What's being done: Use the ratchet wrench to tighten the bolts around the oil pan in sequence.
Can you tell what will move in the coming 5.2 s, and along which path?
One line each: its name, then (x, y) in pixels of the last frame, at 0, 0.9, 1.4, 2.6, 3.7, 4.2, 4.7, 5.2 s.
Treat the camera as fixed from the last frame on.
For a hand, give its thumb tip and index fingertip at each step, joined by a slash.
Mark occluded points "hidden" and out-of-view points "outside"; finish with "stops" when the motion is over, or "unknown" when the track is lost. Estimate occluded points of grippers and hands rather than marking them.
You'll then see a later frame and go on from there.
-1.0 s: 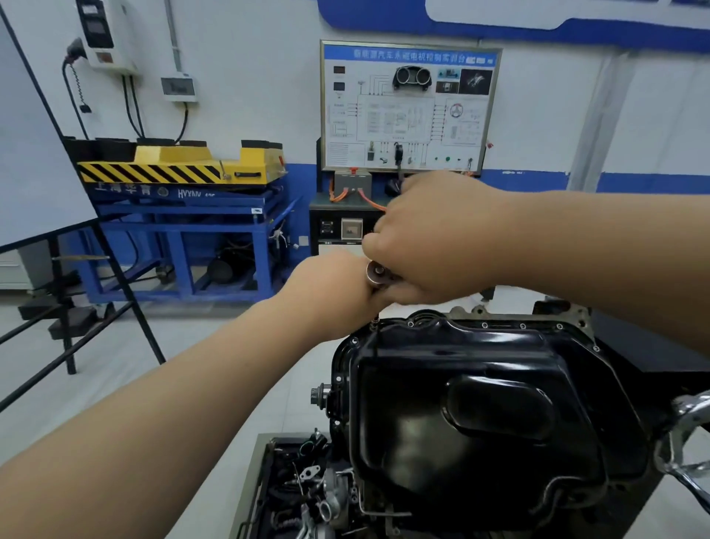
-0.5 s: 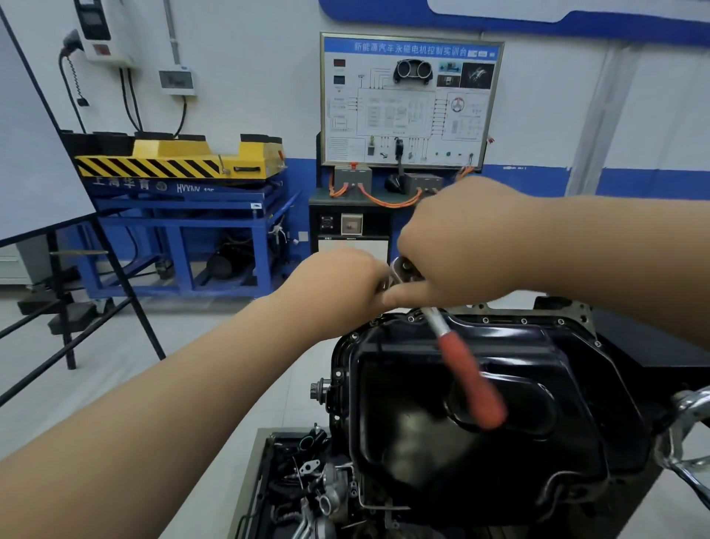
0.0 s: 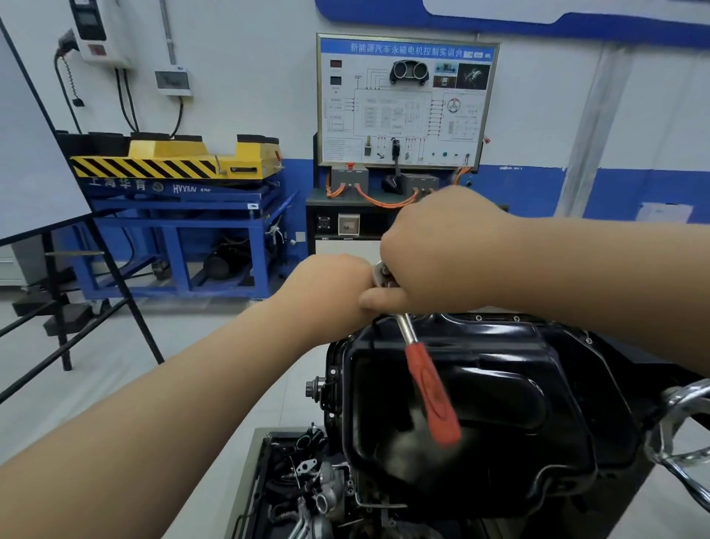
red-handled ratchet wrench: (416, 353) (418, 347) (450, 326) (389, 263) (431, 357) (447, 347) (452, 335) (379, 281)
left hand: (378, 282)/(353, 296) (375, 279)/(354, 297) (379, 284)/(357, 302) (400, 276)/(366, 295) (376, 291)/(357, 301) (396, 291)/(368, 305) (389, 294)/(356, 313) (379, 283)/(356, 311)
right hand: (363, 285)/(426, 266) (368, 282)/(425, 266) (370, 282)/(417, 263) (387, 271)/(420, 257) (367, 309)/(429, 276) (378, 305)/(426, 285) (361, 304)/(396, 277) (374, 278)/(378, 262)

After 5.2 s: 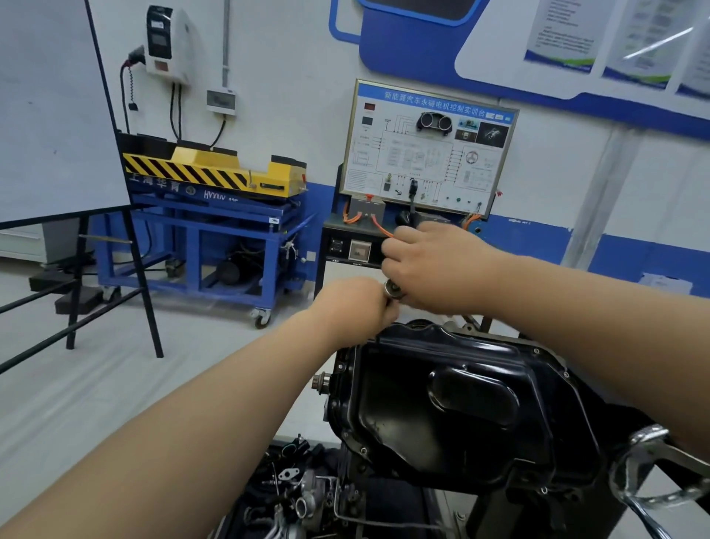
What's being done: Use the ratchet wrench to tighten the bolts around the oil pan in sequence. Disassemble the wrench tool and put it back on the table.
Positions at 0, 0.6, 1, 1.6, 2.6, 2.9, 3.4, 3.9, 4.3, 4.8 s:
red-handled ratchet wrench: (396, 287) (383, 231) (384, 228) (455, 228) (487, 292) (485, 276) (603, 301) outside outside outside
chrome extension bar: hidden hidden hidden hidden (384, 336) (384, 336) (484, 275) outside outside outside
left hand: (394, 291)/(374, 310) (395, 296)/(370, 307) (399, 299)/(374, 306) (403, 297)/(376, 308) (362, 308)/(362, 318) (383, 309)/(371, 314) (462, 293)/(447, 301) outside unknown
right hand: (393, 283)/(397, 272) (395, 278)/(385, 276) (402, 272)/(389, 272) (395, 282)/(396, 275) (380, 291)/(410, 286) (375, 300)/(401, 287) (575, 235)/(557, 263) outside outside outside

